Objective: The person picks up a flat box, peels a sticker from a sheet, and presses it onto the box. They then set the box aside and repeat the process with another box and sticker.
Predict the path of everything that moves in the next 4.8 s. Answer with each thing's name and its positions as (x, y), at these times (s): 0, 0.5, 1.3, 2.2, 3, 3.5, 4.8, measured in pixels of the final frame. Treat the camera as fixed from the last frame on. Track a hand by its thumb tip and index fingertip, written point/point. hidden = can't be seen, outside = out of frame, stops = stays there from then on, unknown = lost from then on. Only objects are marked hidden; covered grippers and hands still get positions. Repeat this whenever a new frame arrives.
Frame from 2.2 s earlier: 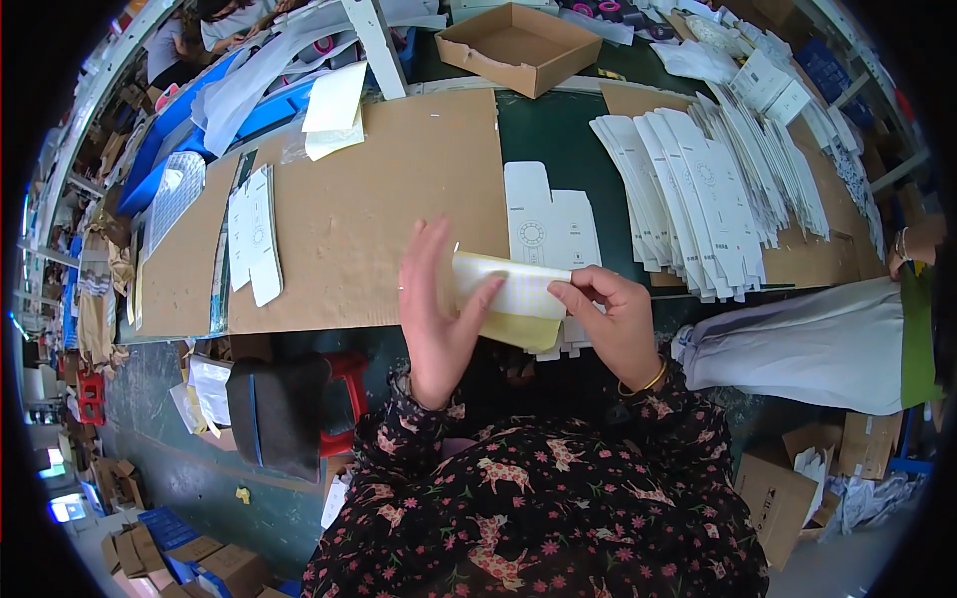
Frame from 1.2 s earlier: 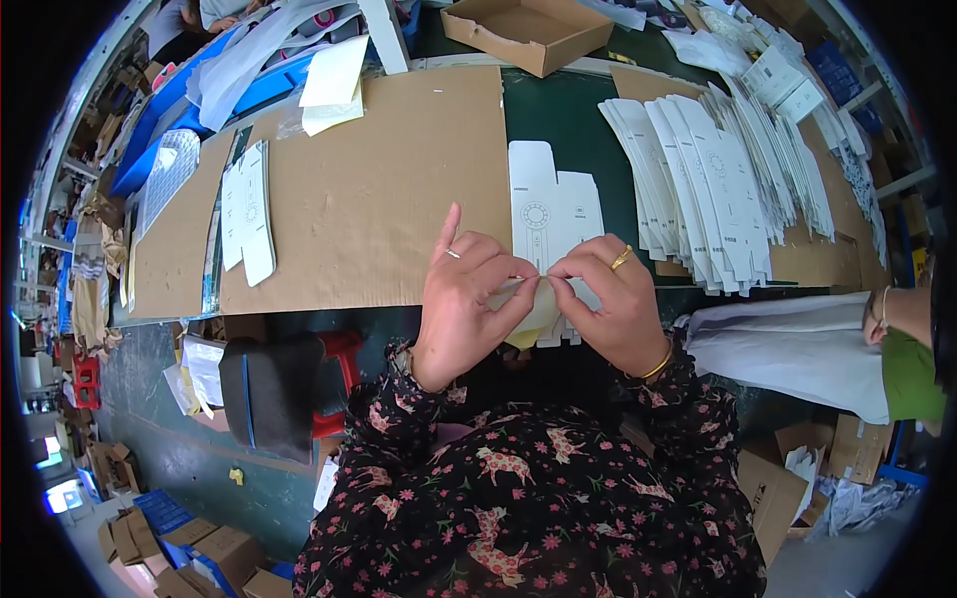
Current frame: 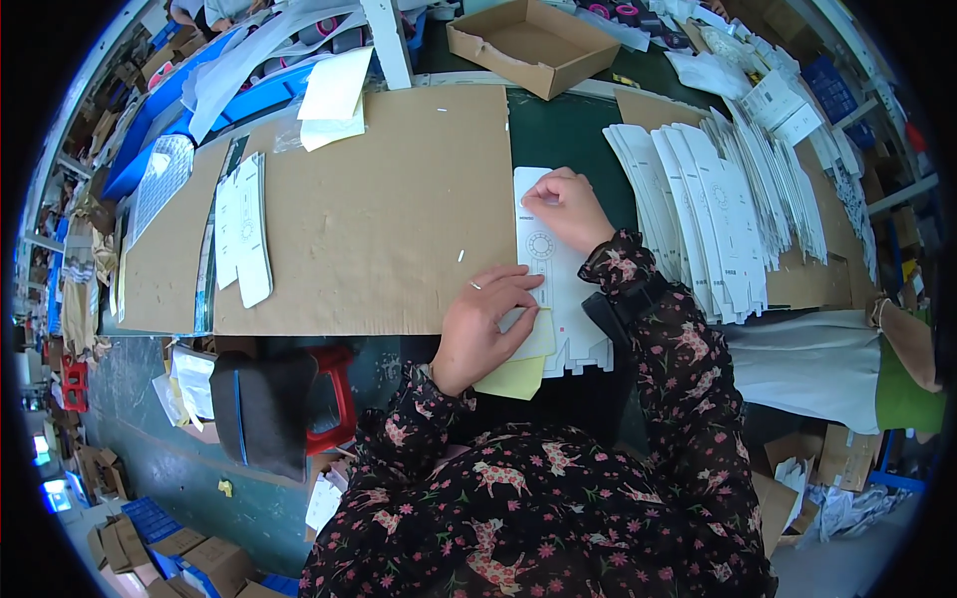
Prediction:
sticker sheet with yellow backing: (522, 350) (511, 361) (501, 363) (529, 365) (540, 366) (557, 357) (528, 350)
flat white printed box: (559, 272) (559, 272) (574, 270) (573, 244) (720, 223) stops
left hand: (533, 310)/(530, 304) (518, 308)/(518, 304) (496, 314)/(493, 312) (518, 310)/(520, 307) (531, 324)/(528, 319) (555, 325)/(557, 317) (535, 307)/(533, 304)
right hand: (525, 202)/(530, 202) (504, 204)/(512, 202) (583, 295)/(600, 280) (608, 328)/(619, 291) (775, 288)/(786, 279) (592, 325)/(595, 313) (538, 211)/(542, 207)

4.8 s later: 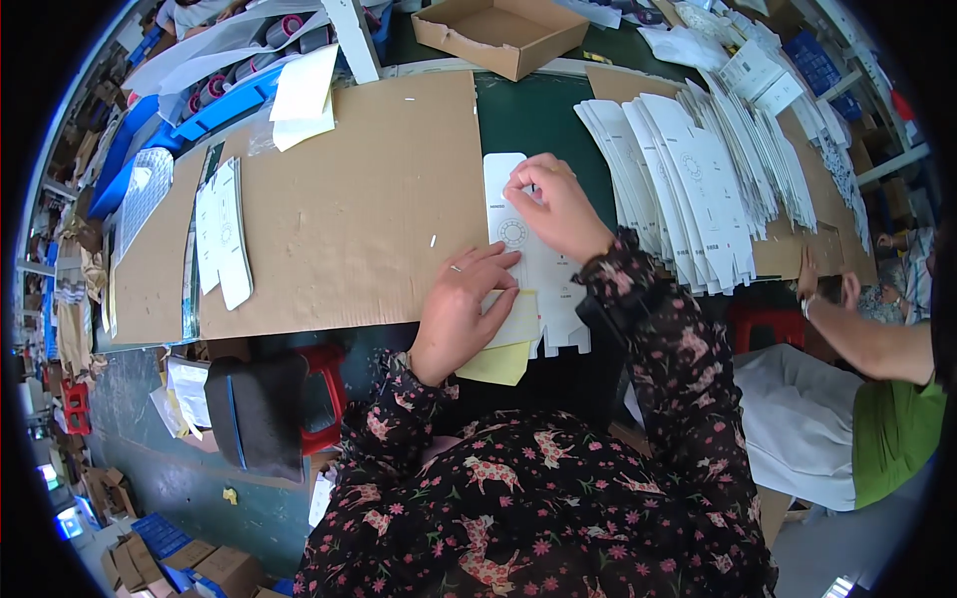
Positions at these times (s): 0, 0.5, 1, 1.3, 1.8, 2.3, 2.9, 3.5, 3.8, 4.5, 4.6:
sticker sheet with yellow backing: (507, 335) (503, 335) (496, 341) (487, 341) (478, 335) (494, 331) (493, 341) (496, 330) (495, 335) (522, 314) (523, 316)
flat white printed box: (535, 260) (535, 260) (535, 260) (535, 260) (536, 252) (543, 243) (531, 254) (534, 246) (534, 230) (696, 187) (696, 187)
left hand: (511, 290)/(509, 287) (511, 293)/(507, 289) (501, 291)/(498, 288) (487, 288)/(487, 288) (471, 283)/(474, 287) (476, 282)/(480, 281) (471, 297)/(472, 299) (474, 289)/(478, 291) (474, 291)/(476, 291) (514, 276)/(509, 265) (523, 280)/(520, 269)
right hand: (509, 193)/(513, 189) (500, 192)/(505, 194) (480, 195)/(493, 186) (498, 202)/(501, 190) (556, 291)/(571, 283) (553, 294)/(565, 278) (567, 310)/(572, 304) (574, 300)/(564, 297) (572, 293)/(567, 280) (633, 259)/(633, 236) (571, 281)/(569, 258)

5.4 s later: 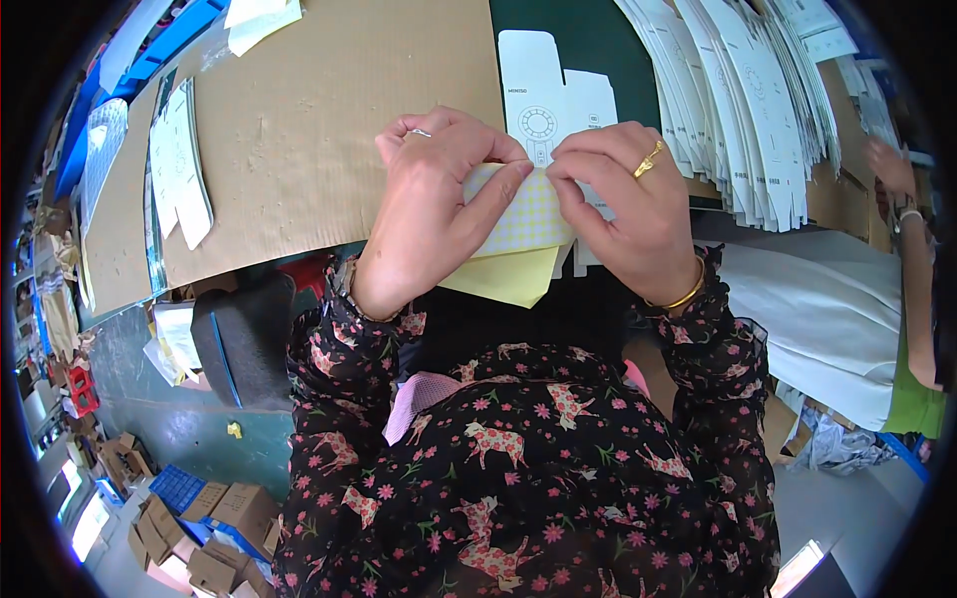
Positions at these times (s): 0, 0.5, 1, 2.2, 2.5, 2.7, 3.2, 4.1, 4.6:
sticker sheet with yellow backing: (513, 232) (522, 243) (520, 239) (484, 226) (487, 227) (501, 225) (530, 227) (535, 165) (542, 165)
flat white printed box: (556, 123) (556, 123) (556, 123) (635, 103) (764, 100) (765, 90) stops
stack of flat white boxes: (181, 164) (181, 164) (181, 164) (181, 164) (181, 164) (181, 164) (181, 164) (176, 131) (174, 143)
left hand: (516, 170)/(515, 165) (523, 188)/(521, 187) (518, 188)/(515, 188) (468, 179)/(469, 181) (468, 174)/(470, 176) (483, 171)/(484, 174) (513, 194)/(511, 172) (200, 154)/(189, 163) (147, 169)/(145, 149)
right hand: (568, 176)/(568, 167) (531, 69)/(535, 67) (516, 78)/(524, 76) (694, 214)/(696, 184) (814, 185)/(811, 164) (827, 187)/(834, 177) (563, 195)/(560, 172) (596, 148)/(591, 134) (600, 147)/(594, 134)

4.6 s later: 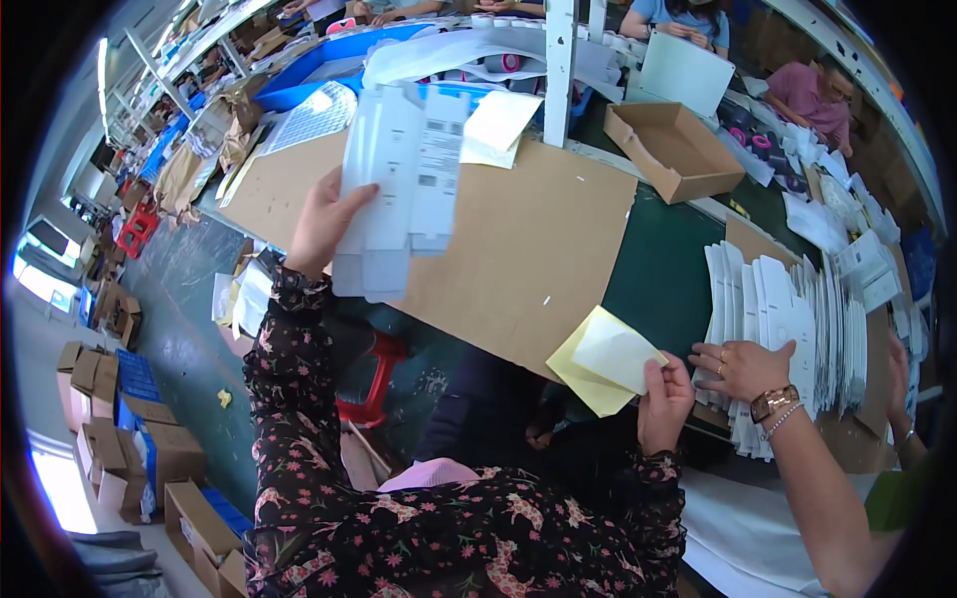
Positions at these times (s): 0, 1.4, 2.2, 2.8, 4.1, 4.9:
sticker sheet with yellow backing: (606, 360) (607, 363) (583, 394) (638, 419) (605, 385) (591, 399)
stack of flat white boxes: (396, 187) (479, 211) (542, 253) (608, 336) (640, 342) (640, 342)
left hand: (370, 185)/(372, 168) (449, 207)/(456, 187) (484, 235)/(511, 227) (570, 321)/(600, 312) (605, 367)/(610, 348) (608, 373)/(608, 369)
right hand: (649, 362)/(650, 352) (653, 366)/(653, 353) (638, 390)/(638, 378) (687, 419)/(686, 403) (643, 392)/(648, 381) (640, 386)/(646, 377)

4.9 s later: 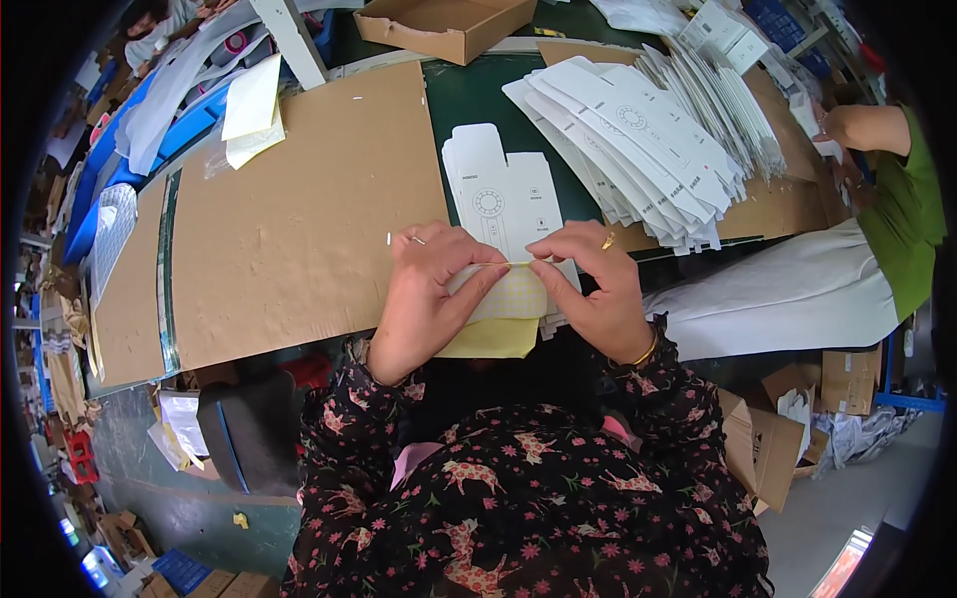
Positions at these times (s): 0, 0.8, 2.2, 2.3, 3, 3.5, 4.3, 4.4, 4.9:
sticker sheet with yellow backing: (498, 308) (492, 319) (491, 315) (490, 317) (479, 323) (482, 320) (512, 328) (521, 323) (503, 321)
flat white printed box: (505, 218) (505, 218) (505, 218) (505, 218) (511, 222) (516, 222) (519, 223) (518, 222) (528, 217)
left hand: (498, 271)/(495, 267) (488, 268)/(484, 265) (486, 273)/(483, 269) (485, 273)/(482, 269) (475, 281)/(473, 273) (481, 282)/(479, 270) (504, 282)/(508, 279) (511, 281)/(514, 279) (486, 277)/(491, 272)
right hand: (540, 264)/(541, 251) (523, 270)/(525, 262) (474, 165)/(483, 155) (474, 164)/(483, 151) (558, 256)/(569, 234) (555, 246)/(564, 227) (562, 262)/(565, 237) (562, 264)/(565, 240) (573, 263)/(578, 232)

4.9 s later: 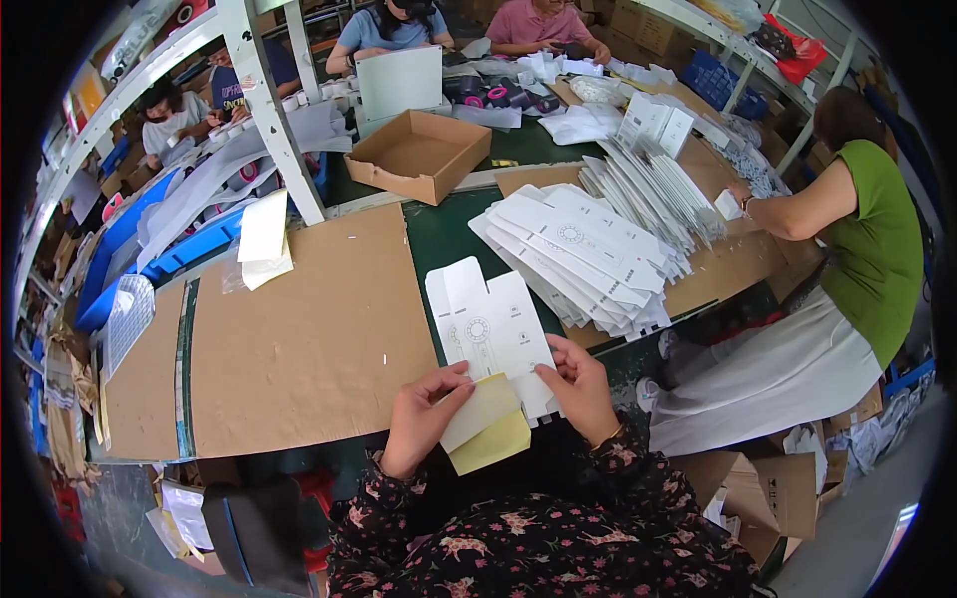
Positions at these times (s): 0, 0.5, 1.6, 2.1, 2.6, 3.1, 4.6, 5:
flat white printed box: (496, 335) (601, 250) (597, 250) (597, 250) (597, 250) (597, 250) (597, 250) hidden
flat white printed box: hidden (481, 346) (481, 346) (481, 346) (481, 346) (481, 346) (467, 326) (590, 244)
right hand: (538, 367)/(540, 341) (656, 255)/(657, 234) (499, 375)/(494, 371) (457, 301)/(460, 296) (448, 302)/(451, 299) (446, 305)/(450, 299) (535, 386)/(534, 363) (671, 271)/(668, 255)

